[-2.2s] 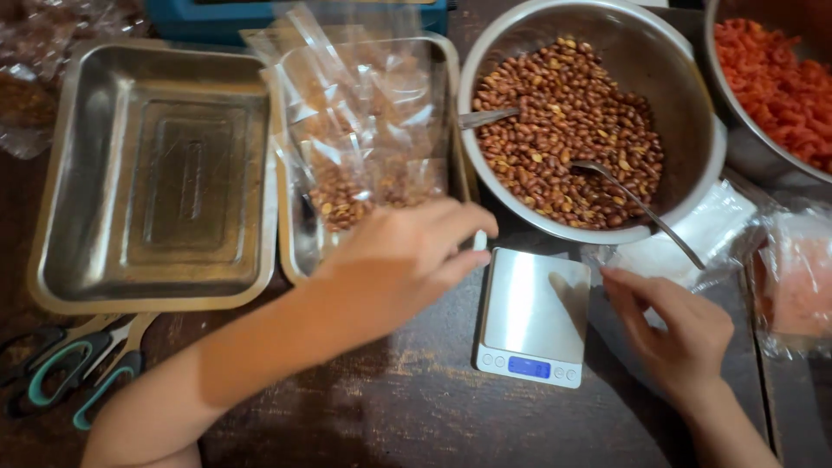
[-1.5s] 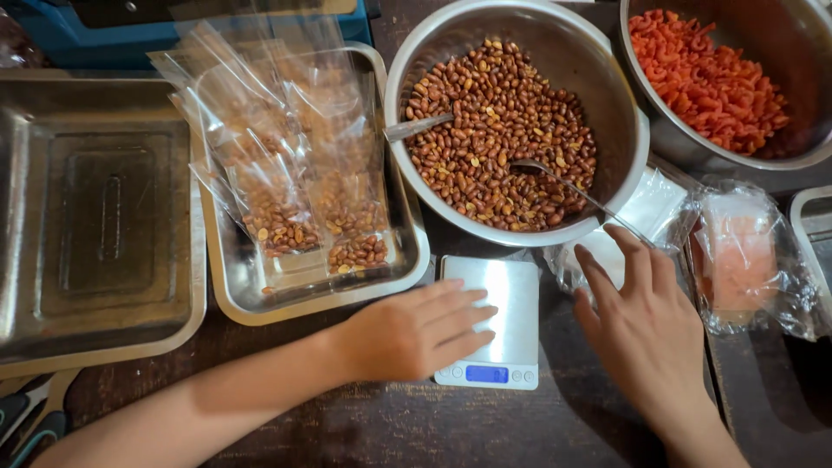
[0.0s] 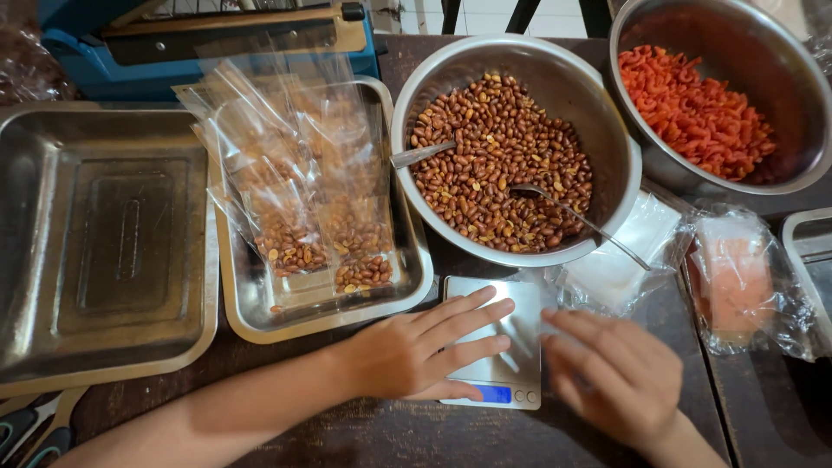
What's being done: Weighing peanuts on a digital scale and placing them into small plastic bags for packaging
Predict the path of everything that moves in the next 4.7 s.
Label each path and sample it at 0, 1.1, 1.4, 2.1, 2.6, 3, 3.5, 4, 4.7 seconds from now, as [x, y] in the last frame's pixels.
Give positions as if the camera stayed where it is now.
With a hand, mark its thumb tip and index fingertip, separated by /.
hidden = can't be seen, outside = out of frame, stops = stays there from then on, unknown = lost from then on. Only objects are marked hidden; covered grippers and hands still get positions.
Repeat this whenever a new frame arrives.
small clear plastic bag: [517, 346] [498, 351] [500, 349] [498, 350] [501, 351] [504, 350] [499, 342] [500, 352] [491, 368]
left hand: [487, 404]/[505, 339] [471, 364]/[476, 338] [474, 363]/[477, 336] [472, 359]/[478, 338] [491, 362]/[492, 336] [495, 371]/[506, 335] [494, 370]/[488, 330] [456, 324]/[468, 327] [480, 348]/[485, 336]
right hand: [548, 354]/[543, 338] [522, 359]/[536, 348] [520, 355]/[534, 347] [526, 360]/[534, 355] [529, 360]/[531, 350] [526, 363]/[516, 349] [541, 360]/[530, 350] [554, 350]/[542, 348] [536, 387]/[515, 359]

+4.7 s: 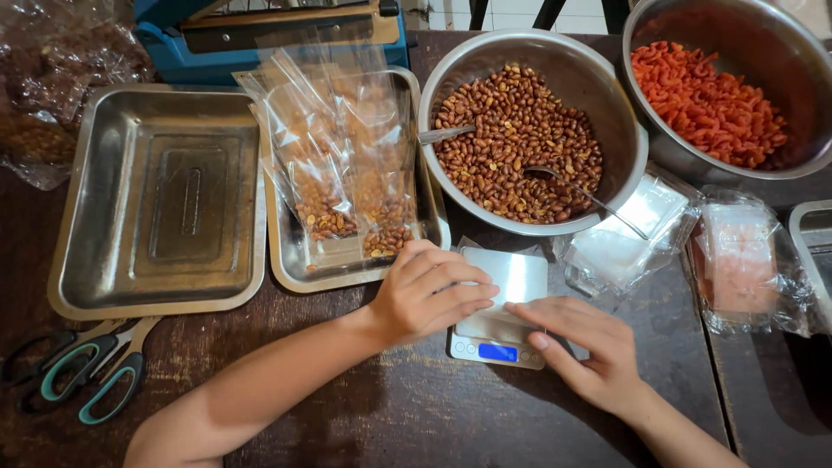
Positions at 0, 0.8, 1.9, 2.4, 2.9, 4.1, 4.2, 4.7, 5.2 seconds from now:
small clear plastic bag: [497, 316] [495, 295] [500, 289] [497, 284] [493, 282] [493, 282] [494, 283] [494, 281] [488, 283]
long metal spoon: [588, 195] [580, 187] [563, 149] [612, 121] [589, 140] [592, 137] [583, 141] [607, 129] [645, 144]
left hand: [488, 298]/[493, 286] [489, 302]/[491, 289] [495, 295]/[496, 284] [492, 288]/[491, 284] [488, 293]/[487, 284] [486, 293]/[486, 286] [486, 292]/[486, 286] [489, 291]/[487, 285] [488, 292]/[476, 286]
right hand: [536, 334]/[518, 311] [593, 202]/[594, 187] [551, 150]/[534, 135] [625, 89]/[614, 83] [603, 102]/[585, 101] [634, 92]/[614, 99] [625, 93]/[604, 100] [665, 63]/[642, 75] [726, 74]/[701, 78]

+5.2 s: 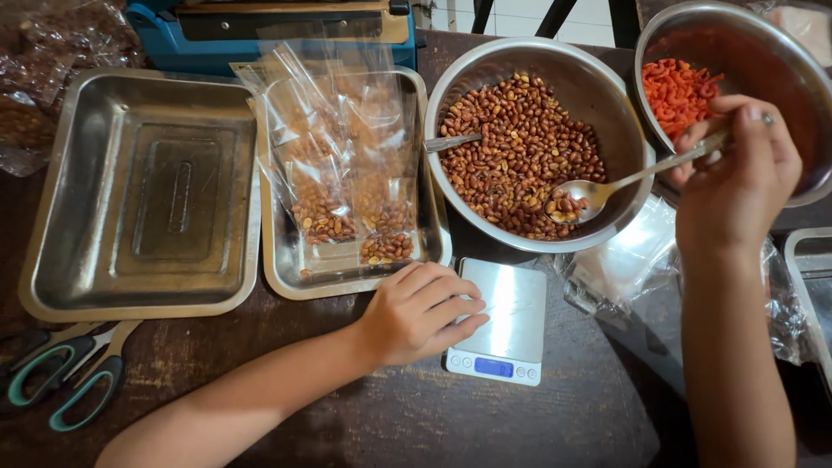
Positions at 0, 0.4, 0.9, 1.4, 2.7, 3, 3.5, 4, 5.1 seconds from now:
small clear plastic bag: [491, 306] [490, 299] [492, 305] [482, 288] [492, 302] [493, 302] [495, 298] [494, 297] [497, 303]
long metal spoon: [653, 169] [648, 230] [578, 273] hidden [623, 181] [634, 178] [656, 175] [698, 207] [690, 276]
left hand: [490, 314]/[478, 308] [486, 309]/[477, 302] [492, 315]/[482, 299] [478, 310]/[471, 295] [491, 327]/[498, 309] [488, 324]/[491, 314] [479, 312]/[492, 314] [487, 326]/[480, 313] [455, 301]/[486, 315]
right hand: [741, 107]/[716, 109] [742, 177]/[718, 177] [640, 238]/[618, 235] [699, 358]/[679, 326] [701, 159]/[687, 156] [717, 155]/[702, 154] [741, 157]/[725, 152] [802, 207]/[775, 201] [803, 258]/[761, 257]

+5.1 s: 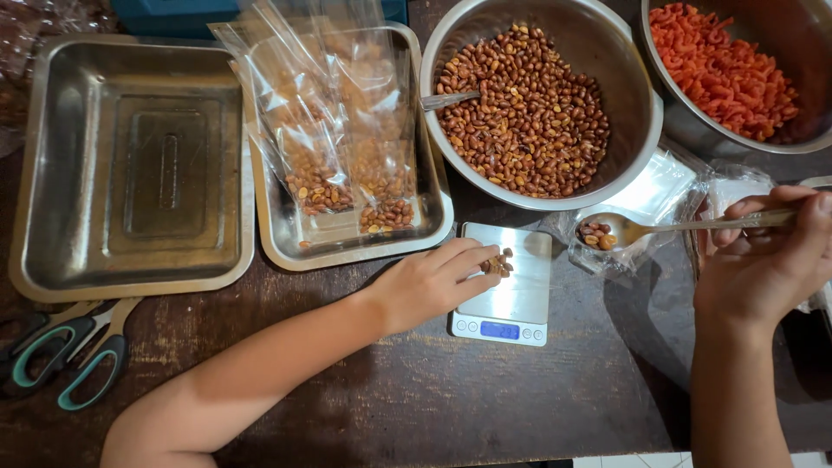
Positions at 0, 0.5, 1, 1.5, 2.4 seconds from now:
small clear plastic bag: [502, 264] [513, 258] [516, 259] [516, 252] [511, 260]
long metal spoon: [699, 225] [700, 228] [703, 227] [722, 232] [659, 242]
left hand: [459, 264]/[492, 276] [466, 263]/[497, 267] [476, 270]/[496, 264] [469, 263]/[493, 256] [476, 266]/[492, 258]
right hand: [820, 198]/[774, 201] outside/[788, 204] [822, 206]/[796, 208] outside/[816, 208] [786, 213]/[740, 217]

